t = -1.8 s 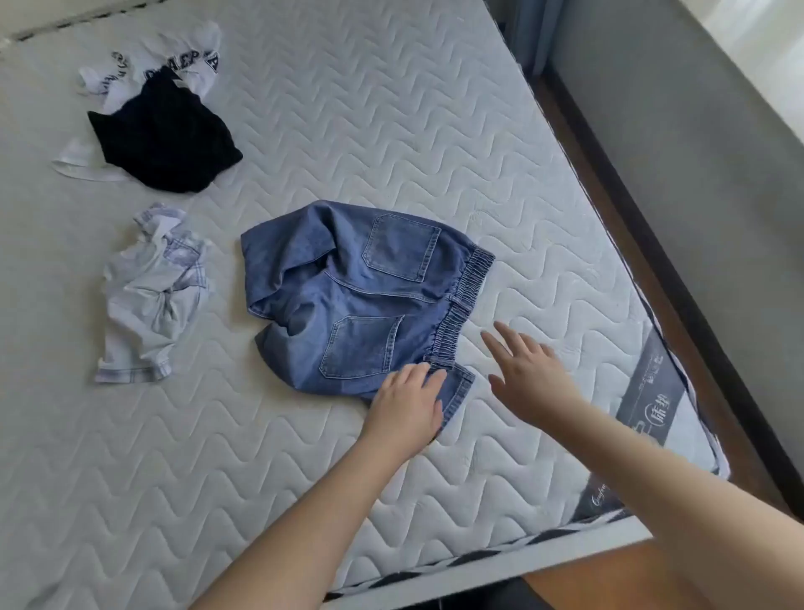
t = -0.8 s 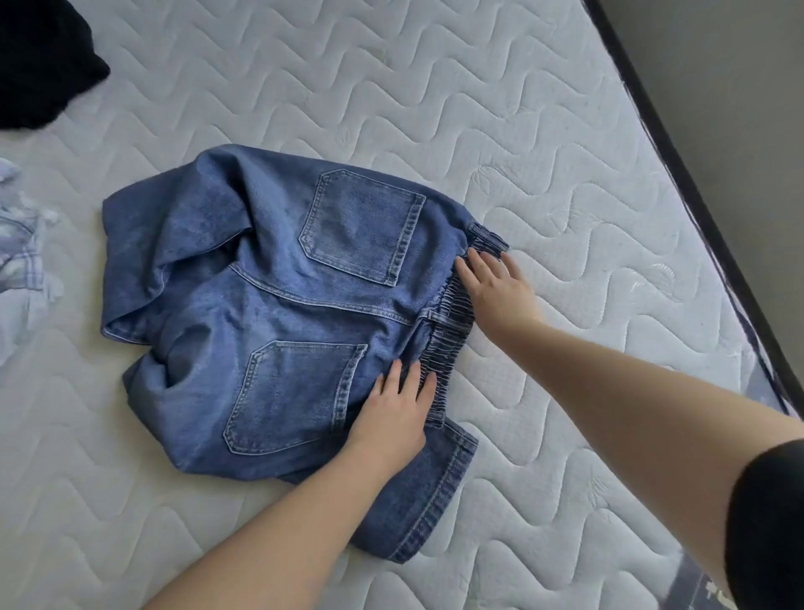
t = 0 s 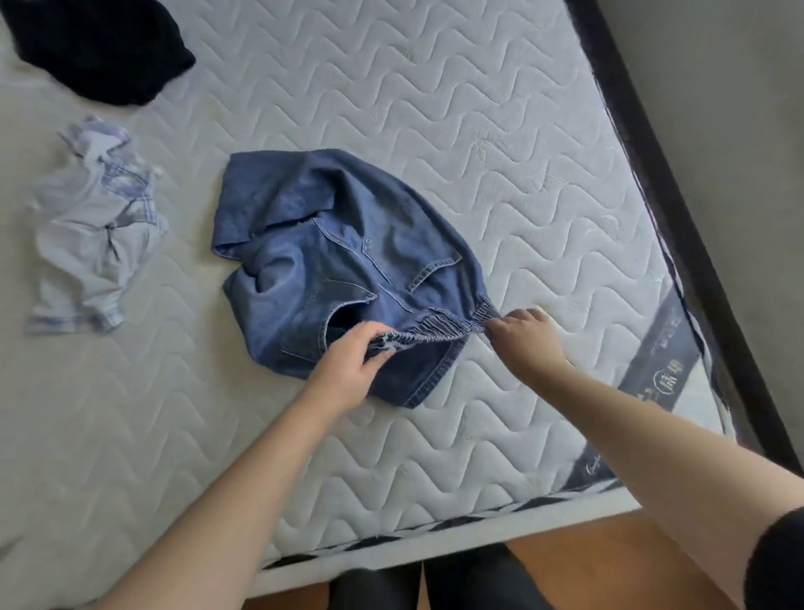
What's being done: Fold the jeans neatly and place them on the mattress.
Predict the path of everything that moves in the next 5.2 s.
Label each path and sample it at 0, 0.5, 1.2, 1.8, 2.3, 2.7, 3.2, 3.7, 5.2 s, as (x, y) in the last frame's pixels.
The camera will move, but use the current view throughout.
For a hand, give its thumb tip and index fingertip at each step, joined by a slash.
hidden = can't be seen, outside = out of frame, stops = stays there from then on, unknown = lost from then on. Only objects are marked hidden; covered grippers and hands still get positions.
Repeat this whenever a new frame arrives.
blue denim jeans: (345, 264) (325, 337) outside outside hidden hidden hidden hidden hidden
left hand: (386, 350)/(385, 337) (228, 314)/(216, 295) unknown
right hand: (500, 341)/(499, 342) (477, 365)/(473, 326) (312, 493)/(282, 416) outside unknown

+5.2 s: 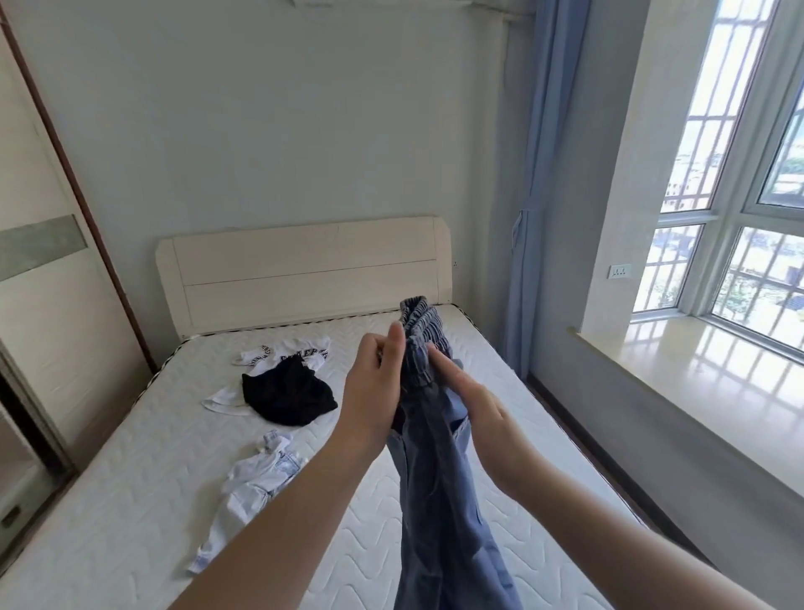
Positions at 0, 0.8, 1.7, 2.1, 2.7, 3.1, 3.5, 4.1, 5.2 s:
blue denim jeans: (440, 478) (422, 469) (431, 502) (451, 497) (499, 386) (571, 310) (603, 324) (546, 541) outside
left hand: (402, 322)/(403, 351) (384, 362)/(364, 344) (406, 396)/(397, 380) (437, 386)/(425, 375) (434, 291)/(428, 283) (480, 279)/(450, 269) (502, 307)/(468, 295) outside/(425, 600) outside
right hand: (449, 372)/(421, 347) (439, 373)/(442, 359) (436, 391)/(438, 372) (513, 451)/(509, 487) (582, 347)/(563, 348) (702, 188)/(681, 201) (707, 190)/(687, 204) (574, 450)/(575, 468) (267, 609)/outside

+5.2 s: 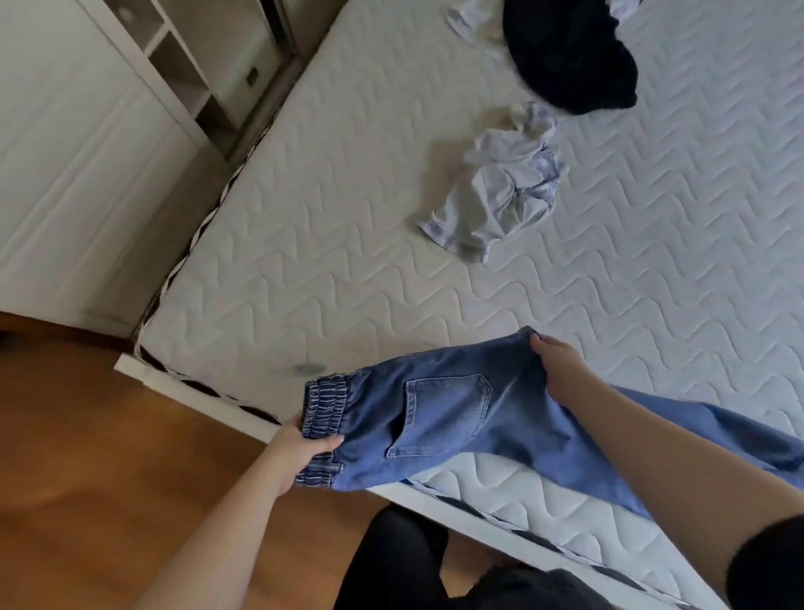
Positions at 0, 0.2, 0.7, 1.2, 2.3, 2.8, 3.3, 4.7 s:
blue denim jeans: (515, 409) (488, 398) (455, 364) (479, 383) (500, 386) (523, 381) (495, 383) (524, 381)
left hand: (348, 446)/(335, 417) (324, 416)/(313, 392) (280, 334)/(257, 316) (389, 390)/(391, 365) (606, 455)/(615, 429) (612, 461)/(625, 425) (469, 369)/(490, 339) (627, 449)/(647, 431)
right hand: (528, 338)/(520, 341) (493, 322)/(487, 323) (458, 292)/(455, 273) (511, 390)/(512, 369) (694, 497)/(685, 484) (680, 467)/(682, 443) (578, 422)/(568, 401) (716, 462)/(705, 464)

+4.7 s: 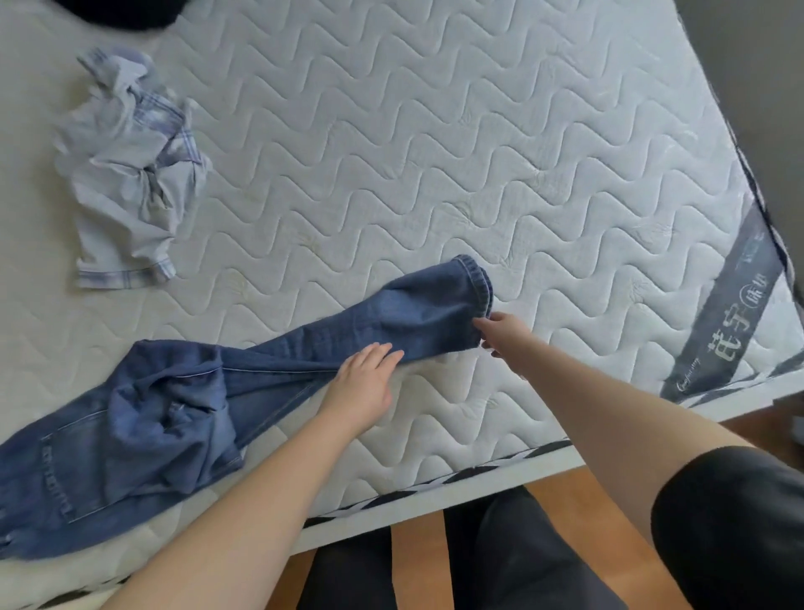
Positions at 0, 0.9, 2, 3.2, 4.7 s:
blue denim jeans: (239, 396) (175, 385) (474, 355) (376, 385) (325, 382)
left hand: (383, 378)/(398, 342) (419, 298)/(430, 304) (581, 238)/(571, 237) (406, 312)/(416, 296) (279, 317)/(279, 313)
right hand: (474, 321)/(472, 328) (458, 325)/(474, 297) (625, 340)/(636, 353) (531, 366)/(523, 359) (364, 347)/(373, 317)

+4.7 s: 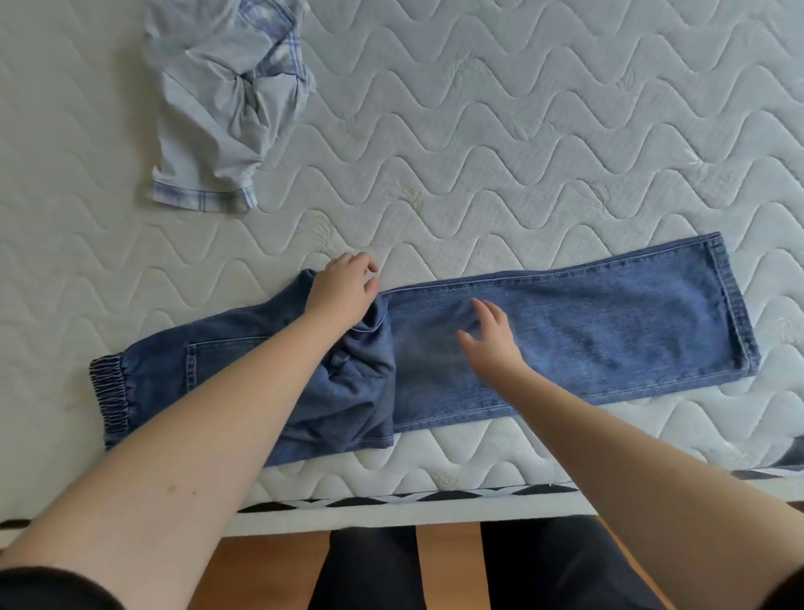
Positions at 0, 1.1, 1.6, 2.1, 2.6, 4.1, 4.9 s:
blue denim jeans: (408, 358) (352, 386) (302, 456) (431, 573) outside (727, 415) (643, 359)
left hand: (372, 276)/(371, 271) (225, 410)/(213, 376) (315, 559)/(341, 477) (548, 570)/(576, 511) outside outside (721, 258)/(713, 249)
right hand: (462, 329)/(474, 297) (348, 454)/(350, 424) (326, 571)/(321, 515) (784, 578)/(625, 470) outside outside (751, 368)/(762, 367)

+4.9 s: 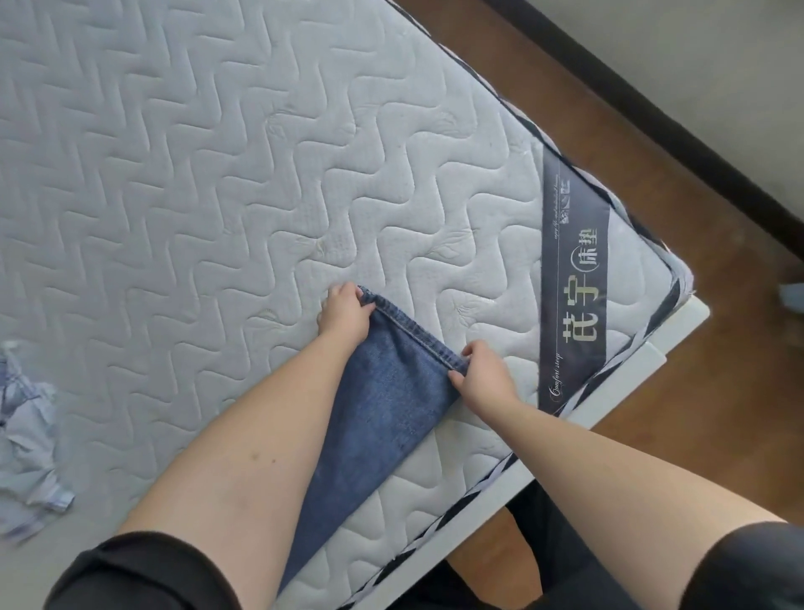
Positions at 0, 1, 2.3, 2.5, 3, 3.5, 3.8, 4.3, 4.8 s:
blue denim jeans: (358, 434) (401, 414) (270, 524) (274, 505) (281, 495) (283, 504) (279, 511) (265, 549) (258, 552)
left hand: (372, 303)/(362, 301) (438, 241)/(428, 236) (160, 558)/(164, 538) (173, 530)/(169, 510) (192, 481)/(181, 472) (184, 526)/(185, 500) (212, 554)/(208, 508) (196, 538)/(197, 514) (166, 584)/(160, 570)
right hand: (449, 371)/(463, 359) (562, 328)/(564, 325) (249, 481)/(241, 478) (246, 449)/(246, 442) (272, 433)/(259, 441) (281, 426)/(285, 424) (248, 486)/(245, 480) (204, 513)/(208, 478) (225, 518)/(206, 495)

